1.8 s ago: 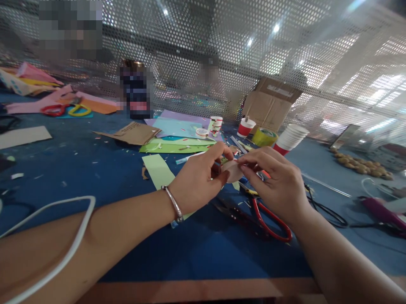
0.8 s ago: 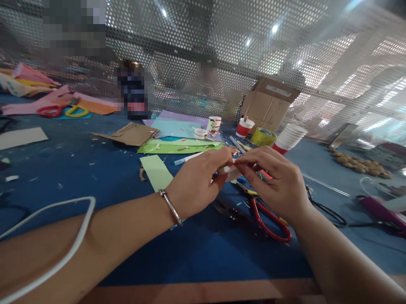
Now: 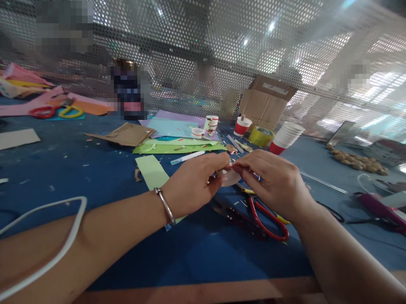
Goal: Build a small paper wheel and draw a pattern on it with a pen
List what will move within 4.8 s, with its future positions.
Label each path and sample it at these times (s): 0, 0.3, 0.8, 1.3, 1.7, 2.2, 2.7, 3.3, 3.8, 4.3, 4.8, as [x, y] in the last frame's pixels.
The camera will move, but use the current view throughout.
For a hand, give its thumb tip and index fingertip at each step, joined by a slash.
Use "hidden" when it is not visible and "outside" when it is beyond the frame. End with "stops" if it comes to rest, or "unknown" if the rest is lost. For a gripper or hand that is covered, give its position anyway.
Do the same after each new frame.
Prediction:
small white paper wheel with green tabs: [230, 176] [229, 177] [227, 177] [227, 173] [226, 171] [226, 176] [225, 174] [226, 168] [224, 168] [224, 172] [222, 179]
left hand: [221, 174]/[227, 177] [223, 176]/[228, 176] [223, 175]/[226, 172] [232, 173]/[225, 168] [234, 174]/[230, 154] [225, 163]/[221, 163] [226, 164]/[222, 165] [224, 161]/[217, 162] [221, 163]/[218, 156] [222, 162]/[217, 159] [222, 167]/[222, 162]
right hand: [242, 169]/[233, 169] [242, 168]/[234, 168] [237, 170]/[230, 169] [237, 169]/[232, 167] [237, 169]/[233, 166] [237, 169]/[228, 168] [239, 170]/[228, 168] [233, 167]/[227, 152] [228, 177]/[225, 160] [229, 178]/[222, 166] [225, 184]/[222, 174]

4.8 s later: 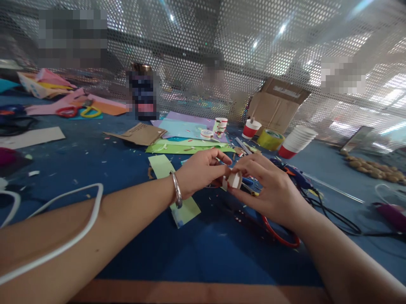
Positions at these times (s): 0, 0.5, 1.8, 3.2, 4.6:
small white paper wheel with green tabs: [233, 180] [232, 183] [235, 175] [234, 165] [233, 168]
left hand: [233, 169]/[232, 163] [233, 174]/[237, 175] [241, 183]/[247, 155] [236, 162]/[237, 164] [240, 173]/[237, 158]
right hand: [235, 186]/[233, 175] [234, 190]/[232, 177] [237, 181]/[238, 170] [248, 156]/[244, 158] [246, 166]/[243, 159]

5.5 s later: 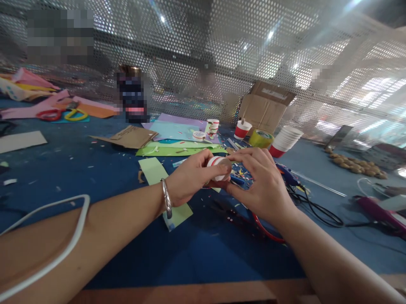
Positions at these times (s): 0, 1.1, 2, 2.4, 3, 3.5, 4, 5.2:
small white paper wheel with green tabs: [219, 169] [219, 170] [221, 168] [223, 168] [224, 172] [225, 174] [227, 175] [228, 177]
left hand: [233, 165]/[221, 166] [227, 146]/[223, 167] [232, 164]/[228, 162] [232, 170]/[230, 163] [231, 176]/[229, 172] [240, 173]/[234, 172] [238, 169]/[236, 172] [236, 168]/[233, 175]
right hand: [225, 179]/[229, 160] [219, 181]/[221, 161] [234, 168]/[232, 151] [244, 162]/[238, 154] [234, 168]/[231, 159] [233, 166]/[228, 160] [234, 164]/[229, 159] [239, 159]/[238, 164]

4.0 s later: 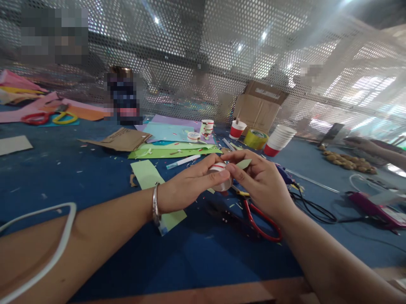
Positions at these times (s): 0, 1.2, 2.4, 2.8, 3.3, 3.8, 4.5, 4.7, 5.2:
small white paper wheel with green tabs: [220, 177] [221, 179] [219, 178] [219, 177] [218, 175] [215, 171] [216, 167] [215, 170] [218, 177]
left hand: [231, 170]/[229, 173] [230, 169]/[227, 176] [224, 177]/[225, 167] [223, 176]/[228, 169] [221, 173]/[225, 172] [216, 162]/[222, 168] [215, 157]/[224, 161] [215, 158]/[224, 158] [213, 143]/[214, 157]
right hand: [227, 165]/[222, 161] [233, 160]/[232, 165] [230, 162]/[235, 173] [230, 161]/[235, 173] [231, 163]/[233, 167] [226, 173]/[224, 172] [238, 163]/[231, 163] [229, 171]/[229, 158] [215, 188]/[218, 166]

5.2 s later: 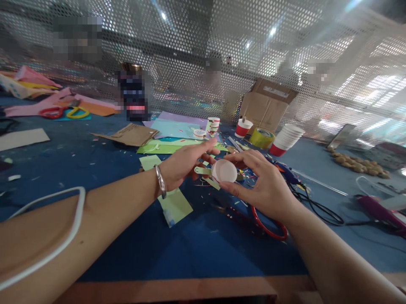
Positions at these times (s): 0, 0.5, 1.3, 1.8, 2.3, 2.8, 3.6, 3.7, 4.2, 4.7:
small white paper wheel with green tabs: [224, 172] [216, 175] [197, 189] [196, 189] [197, 191] [200, 191] stops
blue pen: hidden [237, 175] [228, 174] [225, 167] [237, 169] [226, 175] [219, 172] [218, 173] [219, 175] [259, 153]
left hand: [220, 139]/[220, 154] [219, 195]/[231, 160] [201, 209]/[209, 177] [203, 171]/[196, 163] [197, 208]/[194, 186] [200, 210]/[204, 179] [203, 210]/[204, 183] [202, 210]/[203, 183] [202, 210]/[204, 184] [183, 142]/[178, 150]
right hand: [221, 183]/[224, 162] [223, 178]/[224, 163] [239, 178]/[237, 179] [238, 168]/[238, 168] [245, 160]/[244, 160] [232, 168]/[231, 168] [222, 175]/[220, 170] [221, 176]/[218, 170] [220, 179]/[216, 171] [261, 151]/[262, 147]

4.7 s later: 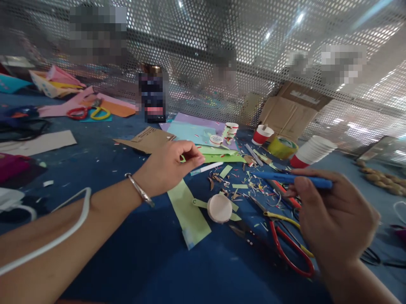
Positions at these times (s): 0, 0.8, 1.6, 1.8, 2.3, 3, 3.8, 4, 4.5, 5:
blue pen: [292, 179] [288, 172] [285, 173] [285, 173] [284, 174] [284, 174] [281, 177] [278, 181] [258, 196] [251, 196]
wide pale green paper strip: [185, 205] [186, 208] [187, 147] [183, 145] [185, 161] stops
small brown cardboard disc: hidden hidden [163, 177] [163, 177] [163, 177] [222, 197] [223, 206] [224, 205] [221, 206] [221, 207]
left hand: [205, 158]/[199, 163] [176, 191]/[184, 188] [173, 141]/[170, 141] [177, 144]/[175, 140] [161, 182]/[162, 178] [227, 200]/[223, 199] [226, 198]/[222, 203] [225, 209]/[215, 214] [222, 220]/[214, 218] [220, 225]/[218, 217]
right hand: [295, 179]/[295, 172] [296, 170]/[297, 166] [291, 170]/[290, 166] [290, 171]/[289, 167] [288, 172]/[288, 168] [287, 172]/[286, 168] [284, 174]/[282, 172] [282, 177]/[279, 175] [263, 193]/[258, 190] [254, 196]/[250, 190]

